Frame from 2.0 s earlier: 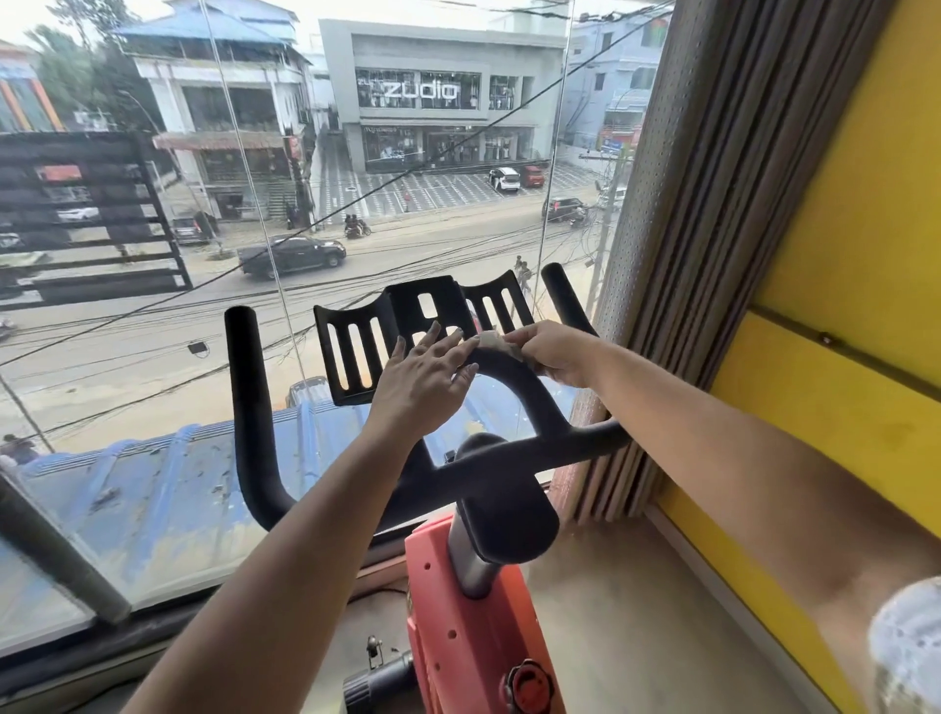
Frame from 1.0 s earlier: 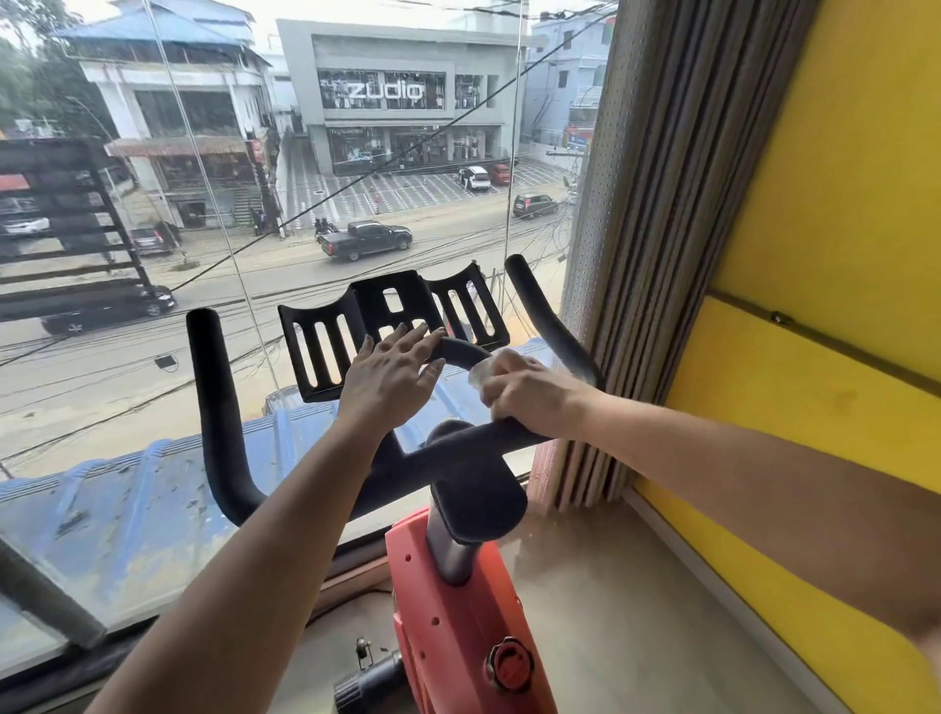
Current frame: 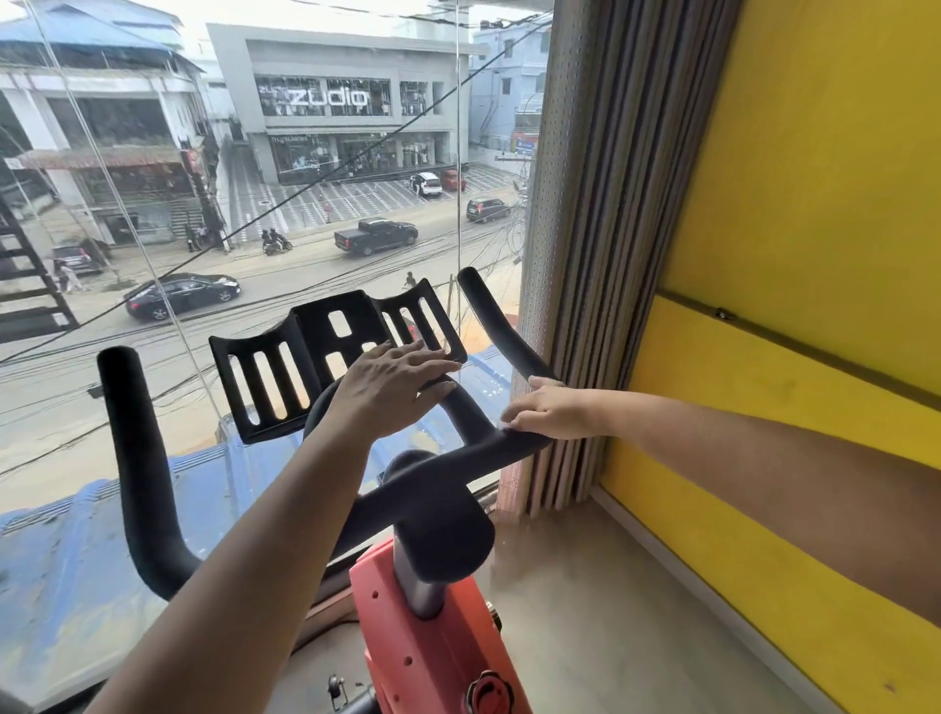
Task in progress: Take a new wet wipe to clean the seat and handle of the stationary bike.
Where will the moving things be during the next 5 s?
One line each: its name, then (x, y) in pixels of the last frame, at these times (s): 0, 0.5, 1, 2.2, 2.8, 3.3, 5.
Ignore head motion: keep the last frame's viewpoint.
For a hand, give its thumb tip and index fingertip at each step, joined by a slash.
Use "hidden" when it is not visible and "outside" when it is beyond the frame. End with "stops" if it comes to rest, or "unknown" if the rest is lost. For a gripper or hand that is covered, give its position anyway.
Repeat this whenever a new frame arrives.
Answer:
white wet wipe: (506, 427) (499, 414) (472, 329) hidden (554, 397) (561, 433) hidden
left hand: (454, 377)/(461, 358) (453, 378)/(460, 357) (431, 361)/(413, 316) (450, 364)/(442, 313) (456, 382)/(460, 348) (456, 382)/(460, 352) (229, 481)/(256, 424)
right hand: (511, 418)/(505, 432) (517, 401)/(502, 414) (502, 336)/(503, 343) (529, 342)/(536, 357) (552, 414)/(549, 401) (567, 422)/(550, 414) unknown

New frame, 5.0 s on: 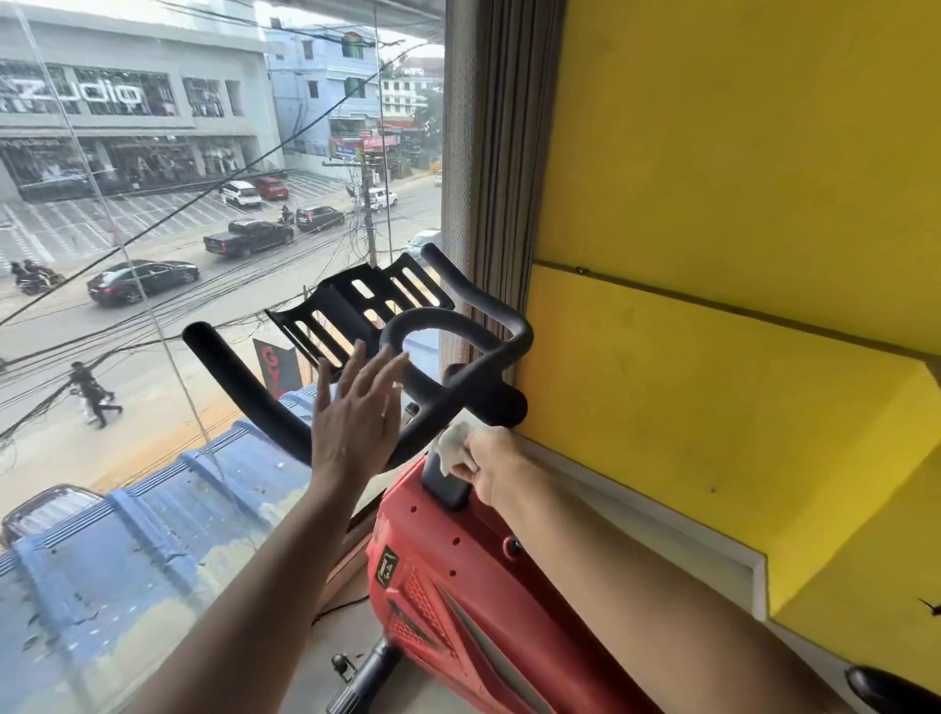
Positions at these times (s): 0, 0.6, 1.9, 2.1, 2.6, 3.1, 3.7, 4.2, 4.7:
white wet wipe: hidden (377, 487) (307, 412) (267, 377) hidden hidden hidden (295, 412) (352, 430)
left hand: (377, 382)/(380, 344) (317, 406)/(324, 371) (331, 434)/(242, 422) (329, 432)/(244, 420) unknown

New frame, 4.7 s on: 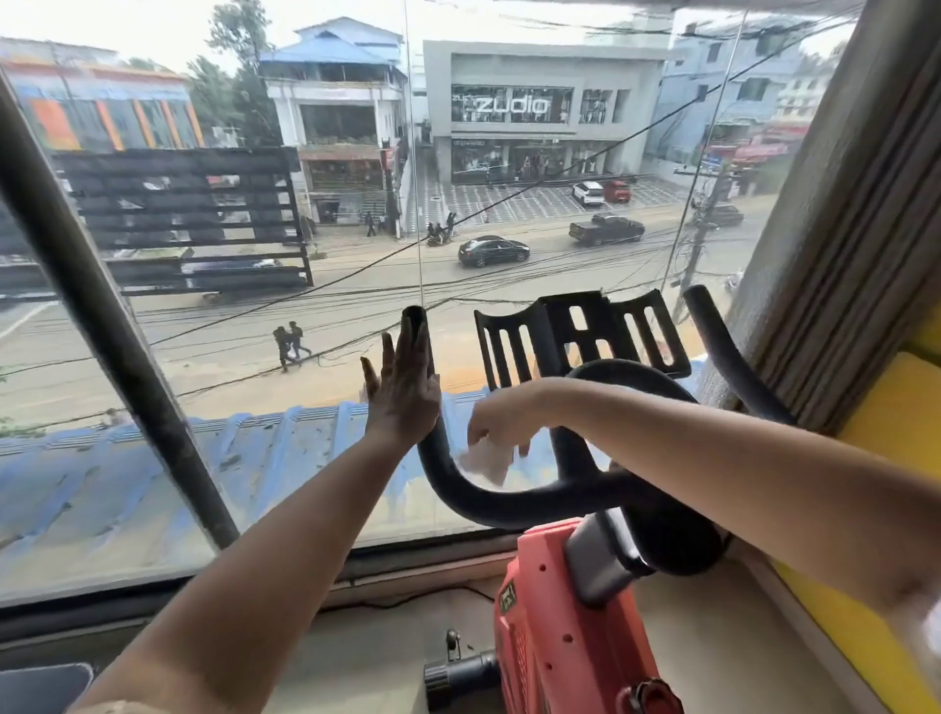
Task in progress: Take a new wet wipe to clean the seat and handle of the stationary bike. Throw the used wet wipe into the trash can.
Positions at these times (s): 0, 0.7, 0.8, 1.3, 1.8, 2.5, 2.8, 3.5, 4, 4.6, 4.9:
white wet wipe: (487, 459) (543, 353) (576, 378) outside hidden hidden hidden hidden hidden hidden hidden
left hand: (428, 374)/(416, 320) (501, 360)/(518, 324) (531, 372)/(551, 336) (782, 610)/(842, 575) unknown
right hand: (500, 434)/(482, 441) (555, 351)/(563, 344) (601, 372)/(598, 368) outside unknown

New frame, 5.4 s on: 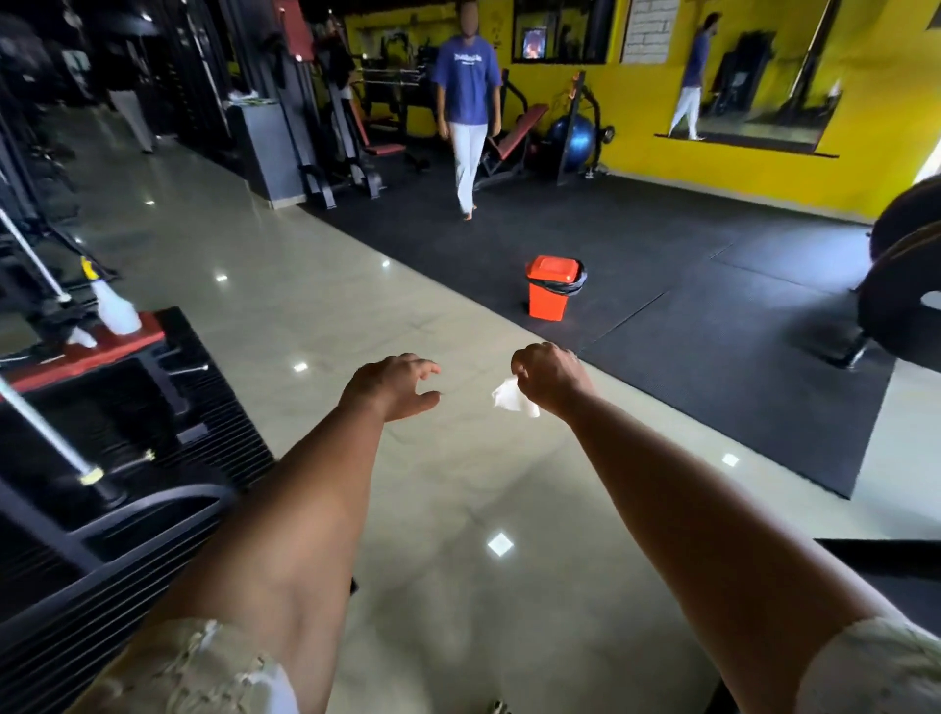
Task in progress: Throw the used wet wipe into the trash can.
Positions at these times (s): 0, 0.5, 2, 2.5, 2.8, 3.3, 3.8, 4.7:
white wet wipe: (515, 397) (578, 295) (700, 197) (689, 182) (676, 167) (653, 155) (645, 153) (604, 160)
left hand: (439, 393)/(440, 368) (535, 282)/(534, 273) (670, 192)/(669, 191) (661, 175)/(658, 174) (649, 160)/(645, 158) (634, 154)/(626, 151) (634, 155)/(624, 153) (599, 162)/(588, 161)
right hand: (531, 367)/(516, 369) (592, 269)/(582, 272) (708, 182)/(702, 184) (693, 168)/(687, 171) (679, 155)/(673, 158) (658, 143)/(651, 147) (646, 143)/(641, 147) (603, 151)/(600, 155)

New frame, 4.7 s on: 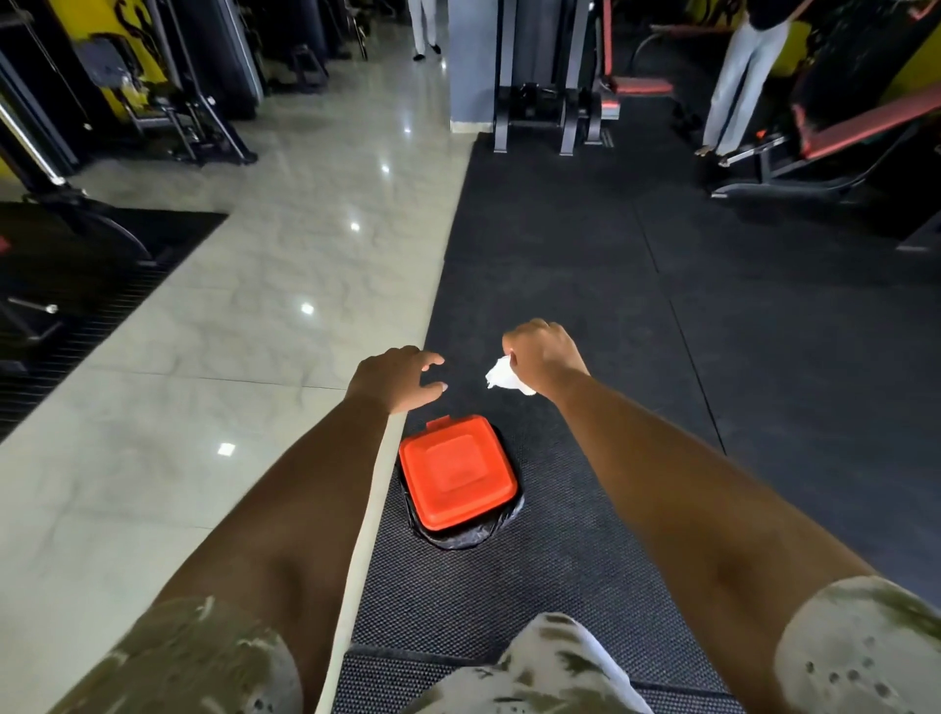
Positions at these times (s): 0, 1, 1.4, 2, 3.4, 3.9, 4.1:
white wet wipe: (507, 377) (482, 348) (482, 351) (470, 392) hidden hidden hidden
left hand: (443, 379)/(439, 351) (438, 360)/(433, 341) (438, 371)/(434, 351) (429, 394)/(425, 377) (217, 331)/(203, 311) (6, 482)/outside outside
right hand: (522, 347)/(512, 349) (493, 319)/(484, 323) (489, 328)/(483, 332) (472, 376)/(472, 376) (290, 294)/(277, 282) (94, 382)/(73, 382) outside

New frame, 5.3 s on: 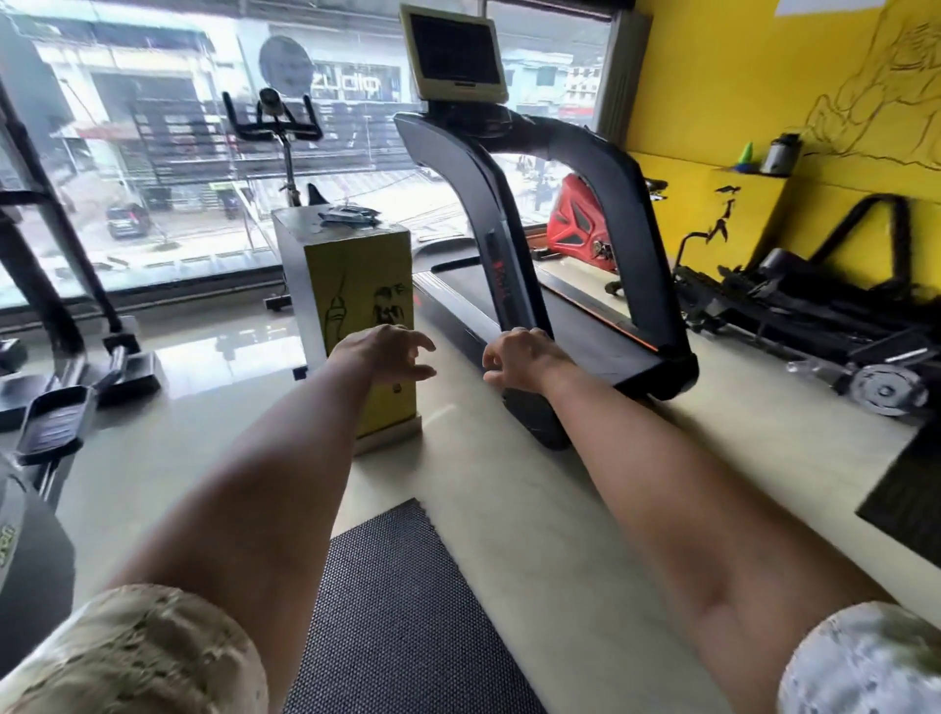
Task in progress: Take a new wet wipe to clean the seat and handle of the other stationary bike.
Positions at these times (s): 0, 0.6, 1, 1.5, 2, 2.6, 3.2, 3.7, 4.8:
left hand: (438, 373)/(436, 349) (392, 293)/(391, 280) (384, 252)/(381, 240) (355, 226)/(352, 218) (353, 211)/(349, 208) (350, 213)/(341, 205) (351, 206)/(337, 206) (351, 212)/(338, 206) (350, 217)/(338, 207)
right hand: (483, 376)/(486, 366) (427, 289)/(429, 285) (412, 249)/(414, 249) (379, 219)/(382, 220) (368, 201)/(369, 204) (357, 203)/(352, 204) (347, 211)/(344, 214) stops

